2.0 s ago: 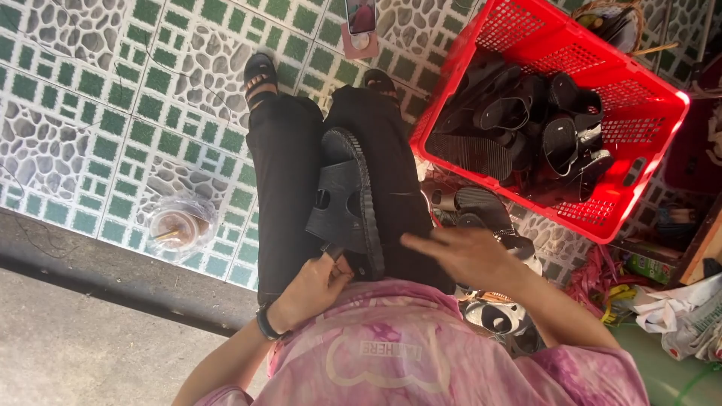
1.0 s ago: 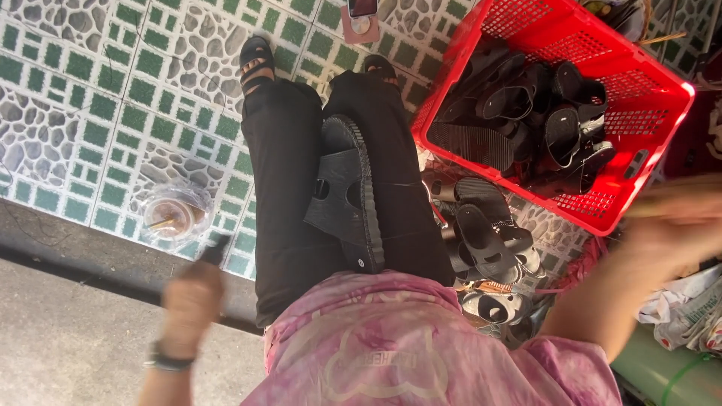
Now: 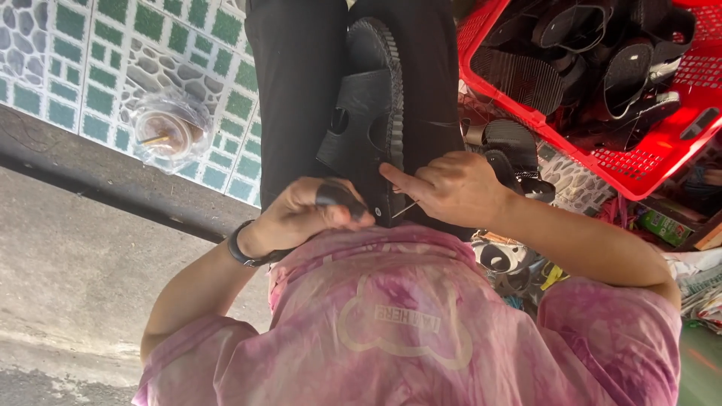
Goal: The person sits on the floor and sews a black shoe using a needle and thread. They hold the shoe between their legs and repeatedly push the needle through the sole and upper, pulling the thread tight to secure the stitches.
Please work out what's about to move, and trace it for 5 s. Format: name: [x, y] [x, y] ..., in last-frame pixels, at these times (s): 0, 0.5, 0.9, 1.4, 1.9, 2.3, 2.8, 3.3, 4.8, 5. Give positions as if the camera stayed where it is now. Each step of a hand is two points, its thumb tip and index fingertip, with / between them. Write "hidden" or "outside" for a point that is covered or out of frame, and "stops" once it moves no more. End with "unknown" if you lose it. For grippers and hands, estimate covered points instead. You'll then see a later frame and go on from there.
black slide sandal: [370, 122] [373, 117] [377, 111] [376, 104] [423, 125] [421, 122] [376, 130] [372, 131] [376, 116] [373, 118]
wooden-handled sewing awl: [415, 204] [426, 178] hidden hidden hidden hidden hidden hidden [460, 175] [421, 200]
thin black thread: [431, 123] [434, 118] [437, 122] hidden hidden hidden hidden hidden [448, 117] [342, 206]
left hand: [337, 193]/[350, 216] [354, 195]/[339, 134] [400, 212]/[400, 137] [405, 217]/[392, 142] [375, 220]/[368, 212] [360, 218]/[353, 230] [370, 199]/[366, 187] [369, 199]/[368, 197] [340, 185]/[307, 196] [347, 227]/[355, 229]
right hand: [402, 181]/[379, 165] [423, 176]/[399, 176] [435, 185]/[398, 172] [416, 184]/[406, 178] [444, 193]/[445, 184] [429, 199]/[430, 191] [419, 191]/[392, 181] [466, 202]/[431, 180] [448, 173]/[450, 144] [411, 177]/[396, 168]

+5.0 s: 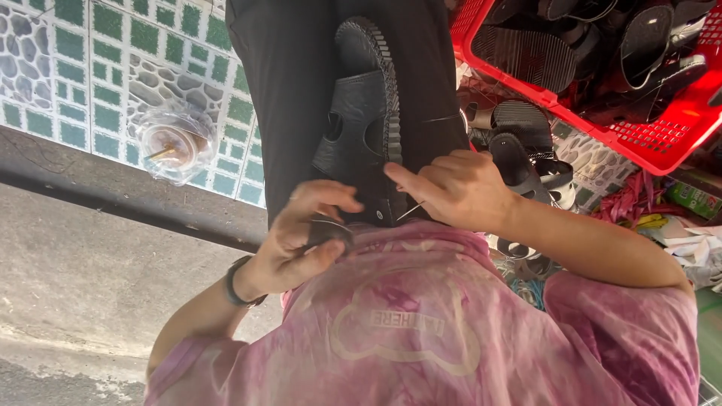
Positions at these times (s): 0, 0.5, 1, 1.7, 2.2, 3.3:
wooden-handled sewing awl: [421, 204] [428, 183] [421, 187] [410, 192] [432, 188] hidden
thin black thread: [336, 223] [304, 165] hidden hidden hidden hidden
left hand: [343, 243]/[352, 243] [286, 154]/[255, 118] [399, 205]/[367, 133] [397, 209]/[374, 138] [403, 203]/[372, 144] [342, 221]/[352, 214]
right hand: [408, 183]/[392, 175] [417, 194]/[393, 177] [417, 195]/[397, 182] [411, 193]/[402, 167] [431, 4]/outside [432, 191]/[404, 187]

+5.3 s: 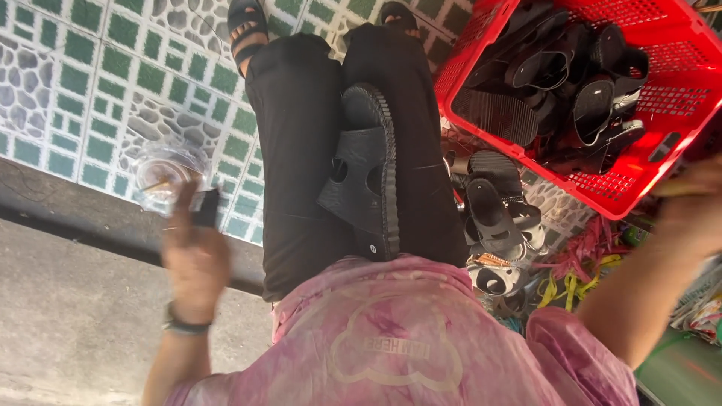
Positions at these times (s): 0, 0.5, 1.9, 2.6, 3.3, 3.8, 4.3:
black slide sandal: [365, 174] [364, 163] [359, 157] [353, 173] [359, 176] [361, 176] [366, 168]
wooden-handled sewing awl: [675, 188] [406, 238] hidden hidden hidden hidden [491, 257]
left hand: [212, 233]/[197, 188] [334, 272]/[364, 285] [387, 242]/[385, 184] [335, 249]/[324, 237] [374, 236]/[357, 234] [356, 247]/[365, 231] [332, 241]/[333, 246]
right hand: outside/[706, 178] [402, 214]/[374, 202] [391, 223]/[389, 220] [413, 227]/[394, 220] [398, 222]/[391, 216] [447, 253]/[399, 241] [453, 273]/[446, 270]

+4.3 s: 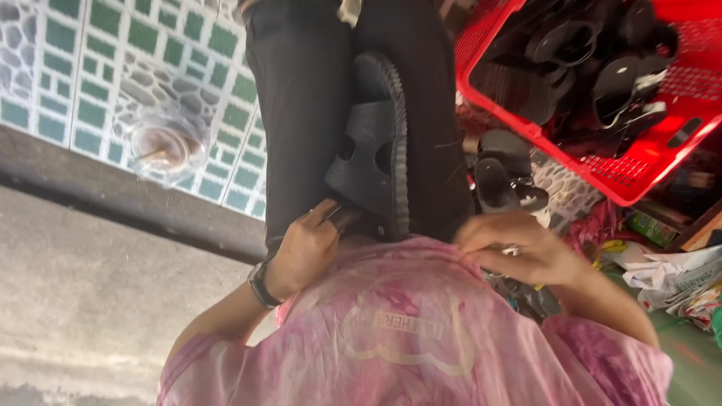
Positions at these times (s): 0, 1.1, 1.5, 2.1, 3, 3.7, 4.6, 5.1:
black slide sandal: [375, 149] [368, 141] [373, 140] [367, 148] [369, 151] [363, 152] [369, 142] [374, 133]
wooden-handled sewing awl: [503, 250] [413, 212] hidden hidden hidden [608, 185] [413, 204] [410, 199]
thin black thread: hidden [335, 200] [445, 144] hidden hidden hidden [342, 120] [347, 117]
left hand: [336, 224]/[337, 229] [272, 160]/[302, 183] [389, 228]/[363, 158] [344, 246]/[340, 236] [370, 223]/[368, 218] [198, 217]/[209, 225] [283, 174]/[313, 181] [403, 213]/[403, 162]
right hand: [462, 264]/[454, 261] [408, 191]/[383, 175] [429, 195]/[397, 194] [413, 198]/[398, 190] [495, 208]/[457, 182] [721, 139]/[709, 110] [407, 190]/[382, 173] [444, 191]/[406, 179]

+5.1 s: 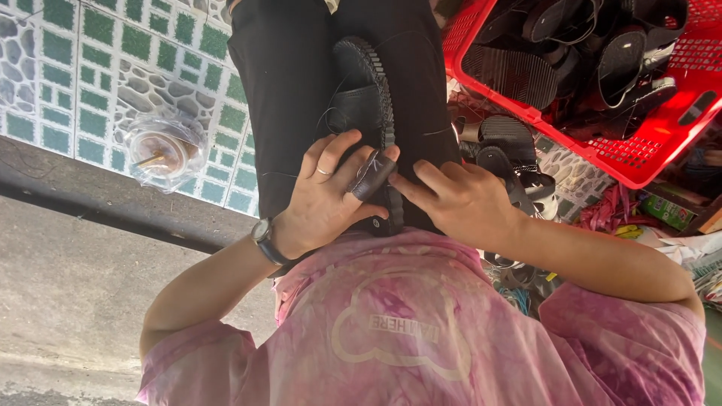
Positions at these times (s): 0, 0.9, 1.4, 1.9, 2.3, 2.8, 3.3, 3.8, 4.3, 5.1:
black slide sandal: [363, 130] [362, 140] [367, 138] [378, 137] [383, 135] [363, 141] [363, 141] [361, 141] [366, 136] [371, 142]
wooden-handled sewing awl: [400, 195] [398, 188] [400, 187] [408, 218] [415, 244] [444, 210] [476, 173] [406, 200] [395, 187] hidden
thin black thread: [329, 115] [321, 113] [325, 120] [341, 111] [351, 106] [322, 121] hidden hidden hidden hidden
left hand: [394, 210]/[387, 157] [351, 250]/[357, 236] [354, 252]/[368, 240] [372, 207]/[359, 199] [359, 232]/[363, 225] [327, 227]/[344, 219] [326, 199]/[295, 214] [264, 174]/[295, 197] [394, 219]/[357, 141] [359, 204]/[348, 193]
right hand: [434, 184]/[394, 175] [404, 194]/[393, 178] [405, 193]/[399, 182] [433, 196]/[398, 188] [414, 253]/[395, 245] [472, 224]/[470, 223] [444, 179]/[446, 147] [398, 177]/[373, 162] [428, 194]/[396, 180] [412, 190]/[399, 185]

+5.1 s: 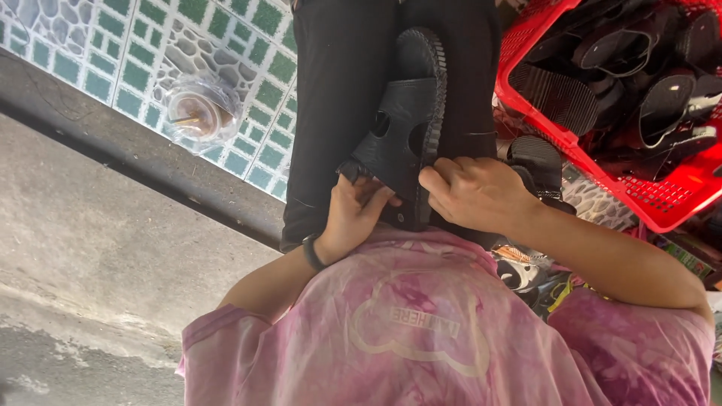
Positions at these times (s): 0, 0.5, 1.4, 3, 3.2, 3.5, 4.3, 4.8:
black slide sandal: [408, 130] [401, 128] [405, 125] [404, 124] [404, 122] [401, 124] [408, 113] [397, 135]
wooden-handled sewing awl: hidden hidden [439, 199] [444, 170] [447, 186] [434, 180] [430, 182] [428, 183]
thin black thread: hidden hidden [483, 131] [481, 129] [340, 186] [352, 159] [481, 128] hidden
left hand: [387, 188]/[379, 175] [386, 208]/[382, 205] [322, 183]/[324, 177] [356, 173]/[331, 186] [347, 194]/[351, 214] [293, 114]/[305, 138] [424, 194]/[433, 132] [366, 222]/[366, 211]
right hand: [443, 183]/[431, 175] [498, 226]/[452, 206] [439, 184]/[429, 184] [439, 191]/[436, 142] [438, 169]/[423, 140] [433, 170]/[414, 144] [450, 177]/[428, 162] [430, 189]/[429, 181]

